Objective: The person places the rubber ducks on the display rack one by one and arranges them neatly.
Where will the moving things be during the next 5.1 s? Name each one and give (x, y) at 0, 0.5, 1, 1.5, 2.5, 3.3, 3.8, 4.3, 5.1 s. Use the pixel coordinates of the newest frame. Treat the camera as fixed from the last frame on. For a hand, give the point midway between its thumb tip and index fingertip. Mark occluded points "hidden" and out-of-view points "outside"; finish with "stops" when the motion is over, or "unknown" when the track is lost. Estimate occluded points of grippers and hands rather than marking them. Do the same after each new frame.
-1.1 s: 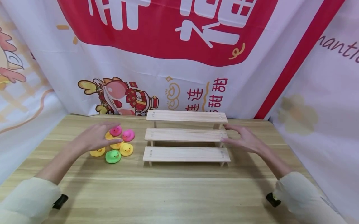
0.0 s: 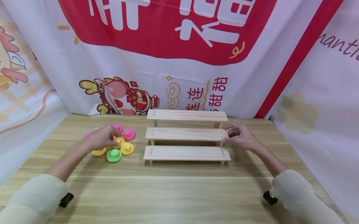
yellow rubber duck: (119, 142) (119, 142) (123, 133) (130, 128) (142, 119) (163, 115) (175, 114) (185, 113) (197, 115)
left hand: (120, 141) (120, 140) (122, 133) (128, 127) (139, 117) (161, 113) (173, 111) (185, 112) (196, 113)

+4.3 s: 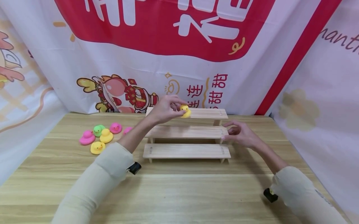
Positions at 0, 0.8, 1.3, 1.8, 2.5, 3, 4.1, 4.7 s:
yellow rubber duck: (185, 111) (196, 112) (204, 112) (211, 111) stops
left hand: (184, 109) (195, 111) (203, 110) (211, 109) (213, 109) (213, 109) (192, 114) (175, 118)

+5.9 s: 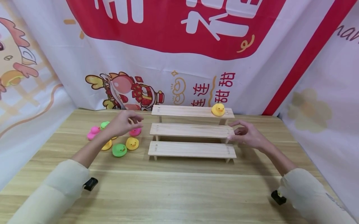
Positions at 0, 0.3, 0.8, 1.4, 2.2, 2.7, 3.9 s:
pink rubber duck: (136, 131) (136, 131) (135, 130) (137, 124) (144, 113) (149, 108) (183, 108)
left hand: (141, 123) (135, 126) (135, 130) (136, 124) (143, 111) (147, 107) (182, 107)

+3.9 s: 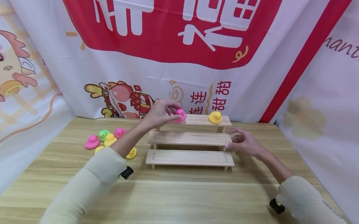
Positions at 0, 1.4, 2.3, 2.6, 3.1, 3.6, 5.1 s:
pink rubber duck: (180, 115) (193, 117) stops
left hand: (179, 114) (193, 116) (194, 117) (194, 116) (184, 117) (172, 117) (125, 125)

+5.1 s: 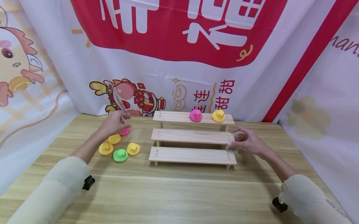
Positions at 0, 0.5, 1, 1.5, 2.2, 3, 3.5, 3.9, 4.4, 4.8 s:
pink rubber duck: (125, 131) (125, 131) (124, 130) (126, 127) (137, 121) (145, 111) (155, 108) (163, 108) (171, 112) (174, 114)
left hand: (129, 123) (126, 126) (124, 127) (126, 125) (136, 120) (144, 109) (154, 106) (161, 106) (170, 110) (173, 112)

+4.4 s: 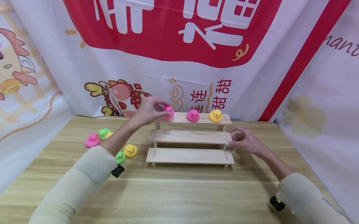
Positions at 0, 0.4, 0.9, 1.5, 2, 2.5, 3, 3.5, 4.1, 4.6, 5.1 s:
yellow rubber duck: (109, 134) (109, 134) (109, 134) (109, 134) (109, 134) (109, 134) (109, 134) (111, 140) (115, 138) (116, 138) (120, 135)
left hand: (167, 111) (170, 113) (170, 113) (169, 112) (158, 114) (141, 121) (121, 127) (111, 133) (116, 133) (119, 136) (122, 133)

